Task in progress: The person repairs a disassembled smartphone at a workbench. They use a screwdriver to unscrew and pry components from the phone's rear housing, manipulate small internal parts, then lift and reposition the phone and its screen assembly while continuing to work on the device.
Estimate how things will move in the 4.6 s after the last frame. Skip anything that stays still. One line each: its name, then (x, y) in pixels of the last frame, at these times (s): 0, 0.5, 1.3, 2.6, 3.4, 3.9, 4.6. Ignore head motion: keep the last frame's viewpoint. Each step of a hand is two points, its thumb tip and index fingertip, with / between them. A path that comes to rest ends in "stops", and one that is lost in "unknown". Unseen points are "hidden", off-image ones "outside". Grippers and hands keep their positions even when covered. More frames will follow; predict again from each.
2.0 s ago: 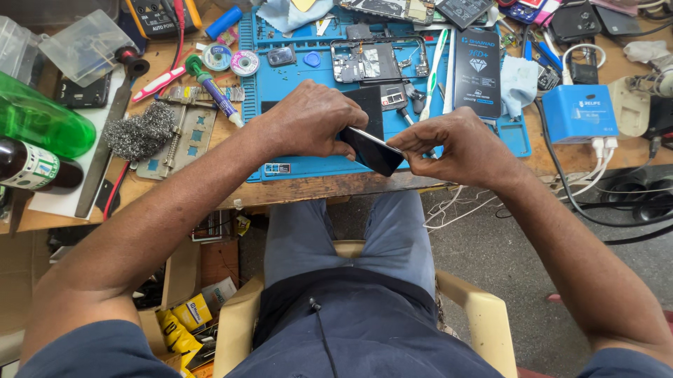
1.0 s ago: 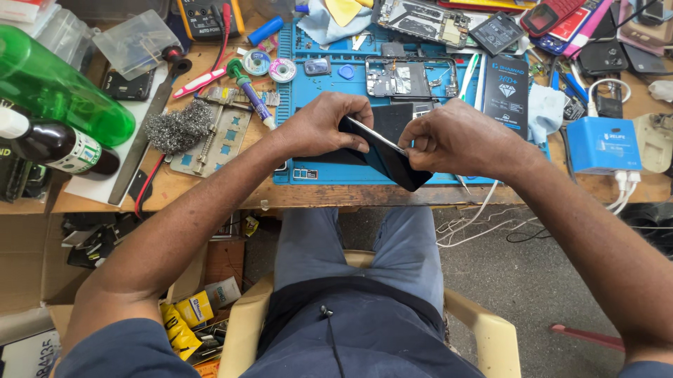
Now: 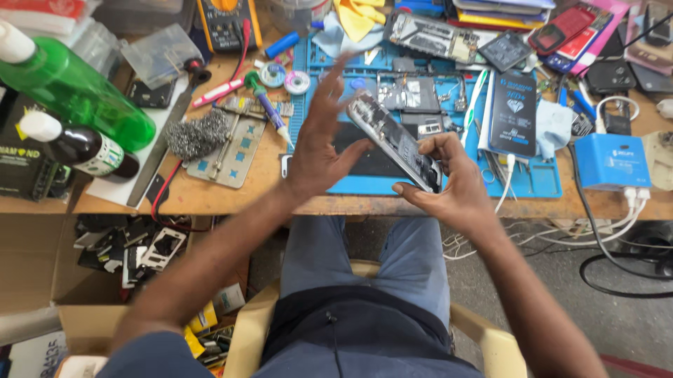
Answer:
smartphone body with screen and battery: (393, 142) (380, 155) (388, 164) (386, 154) (393, 156) (395, 155) (373, 133)
silver phone rear housing frame: (379, 124) (370, 128) (371, 137) (400, 149) (412, 153) (411, 155) (363, 107)
left hand: (373, 142)/(365, 89) (335, 143)/(383, 124) (348, 148)/(389, 136) (392, 141)/(351, 97) (404, 148)/(368, 97) (415, 149)/(384, 91) (341, 116)/(364, 82)
right hand: (395, 190)/(422, 153) (405, 165)/(410, 133) (392, 149)/(377, 106) (407, 158)/(403, 133) (410, 140)/(410, 86) (414, 126)/(405, 92) (373, 186)/(398, 113)

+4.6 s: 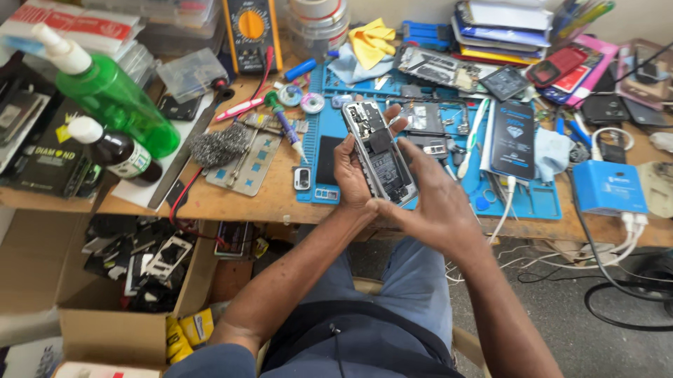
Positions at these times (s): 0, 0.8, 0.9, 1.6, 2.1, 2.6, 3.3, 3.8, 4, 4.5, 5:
smartphone body with screen and battery: (380, 153) (364, 173) (357, 182) (333, 187) (346, 192) (349, 191) (342, 182) (374, 185) (361, 173) (370, 175) (370, 178)
silver phone rear housing frame: (371, 128) (412, 108) (403, 106) (297, 100) stops
left hand: (350, 136)/(373, 106) (326, 148)/(349, 111) (317, 158)/(343, 119) (297, 171)/(316, 132) (316, 163)/(336, 129) (322, 163)/(340, 131) (299, 163)/(320, 126) (337, 184)/(348, 158) (339, 195)/(335, 165) (364, 211)/(343, 171) (371, 214)/(342, 174)
right hand: (379, 202)/(404, 135) (428, 159)/(441, 115) (414, 151)/(430, 99) (358, 135)/(347, 104) (361, 171)/(345, 142) (362, 170)/(356, 142) (355, 238)/(377, 175) (416, 194)/(395, 134) (407, 184)/(397, 161) (388, 199)/(385, 186) (383, 193)/(389, 187)

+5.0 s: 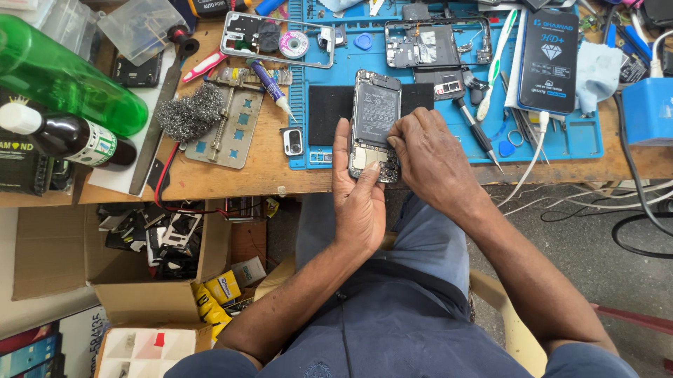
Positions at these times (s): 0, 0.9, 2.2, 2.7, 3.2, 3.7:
left hand: (379, 167)/(344, 125) (366, 178)/(364, 128) (340, 153)/(363, 150) (391, 186)/(383, 129) stops
right hand: (392, 142)/(398, 134) (399, 160)/(396, 135) (410, 142)/(402, 127) (402, 145)/(408, 137) (416, 131)/(414, 124) (414, 144)/(415, 133)

